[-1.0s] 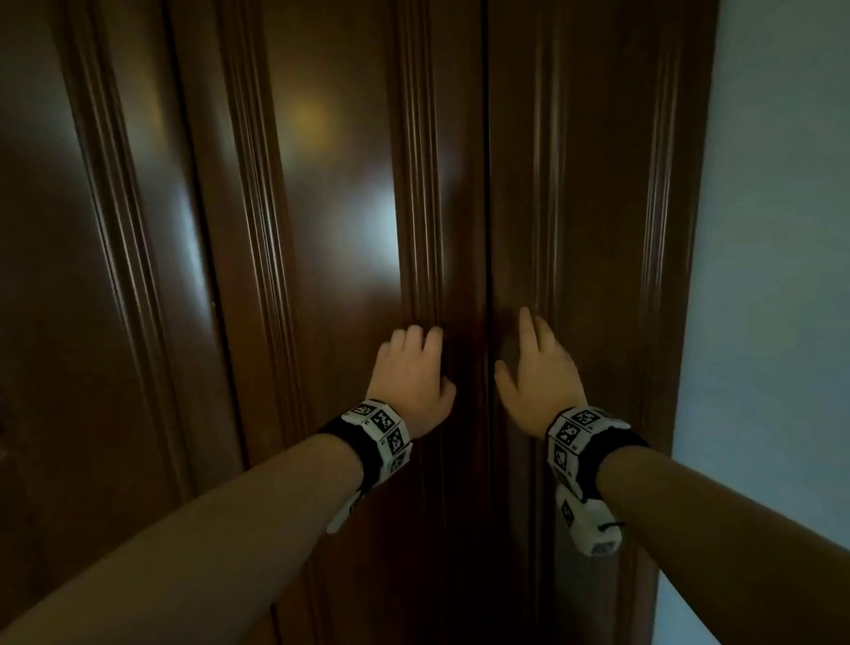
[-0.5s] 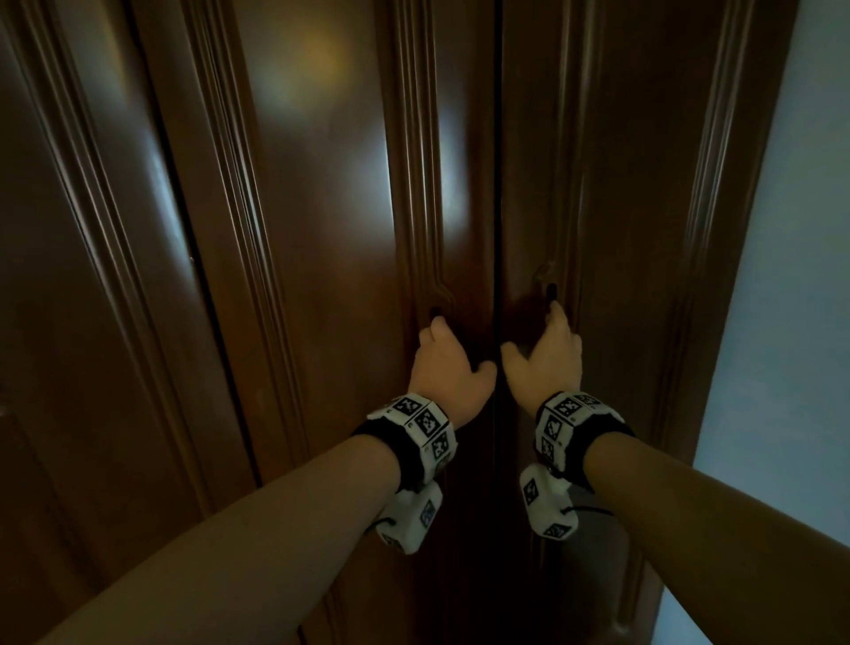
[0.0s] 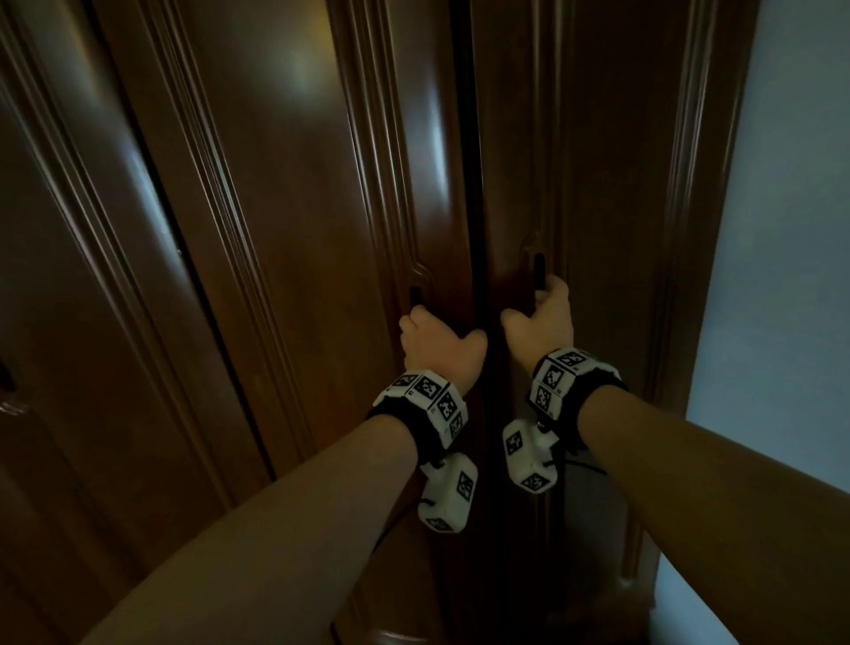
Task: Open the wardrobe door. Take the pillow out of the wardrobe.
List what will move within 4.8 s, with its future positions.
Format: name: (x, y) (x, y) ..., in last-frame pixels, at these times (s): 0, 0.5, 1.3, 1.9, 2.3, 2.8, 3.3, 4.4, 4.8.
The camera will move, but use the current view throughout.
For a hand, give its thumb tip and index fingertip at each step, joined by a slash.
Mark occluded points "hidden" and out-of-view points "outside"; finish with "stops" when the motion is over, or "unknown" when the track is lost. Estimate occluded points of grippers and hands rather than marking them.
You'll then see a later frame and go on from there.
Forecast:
brown wooden wardrobe door: (339, 293) (341, 293) (319, 280) (257, 291) (209, 264) (123, 288) stops
brown wooden wardrobe door: (598, 293) (614, 294) (700, 265) (779, 295) (792, 268) (798, 281) (809, 312) outside outside
left hand: (479, 328)/(423, 309) (486, 346)/(413, 326) (430, 405)/(364, 378) (266, 479)/(196, 429) (155, 389)/outside (330, 430)/(277, 325) (501, 496)/(480, 432) (550, 479)/(531, 439) (462, 414)/(439, 370)
right hand: (504, 310)/(547, 277) (504, 313)/(596, 278) (655, 359)/(714, 311) outside outside outside outside outside (633, 348)/(658, 304)

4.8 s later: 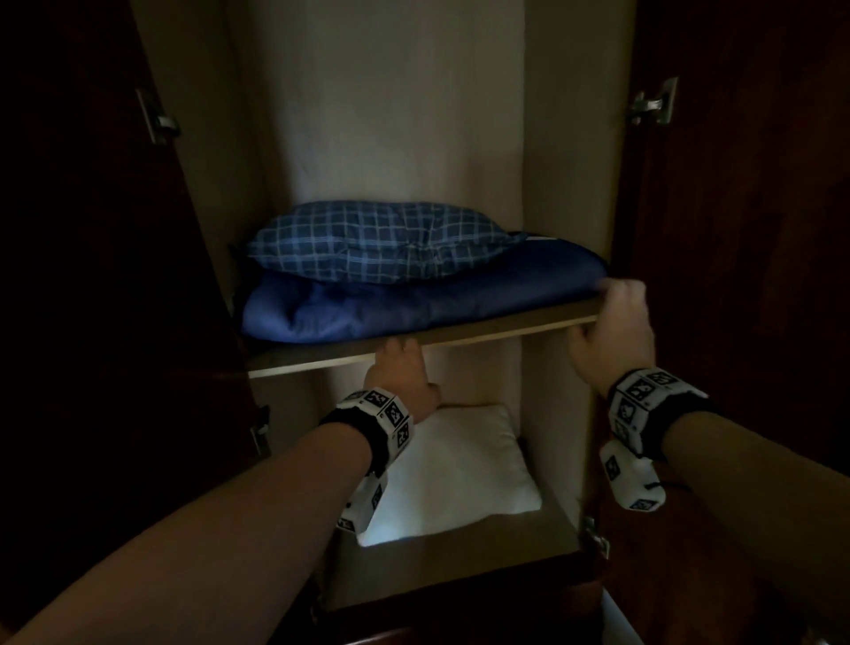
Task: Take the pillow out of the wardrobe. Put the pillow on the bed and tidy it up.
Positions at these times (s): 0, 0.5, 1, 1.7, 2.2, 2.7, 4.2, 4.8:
blue plaid pillow: (381, 241) (381, 241) (386, 230) (386, 227) (431, 238) (582, 374) hidden hidden
left hand: (433, 386)/(414, 349) (378, 299)/(364, 280) (369, 269)/(354, 213) (367, 253)/(362, 248) (410, 270)/(420, 228) (541, 362)/(567, 313) unknown
right hand: (576, 326)/(596, 290) (435, 274)/(448, 239) (417, 278)/(418, 213) (423, 248)/(419, 239) (485, 268)/(479, 232) (661, 430)/(667, 345) unknown

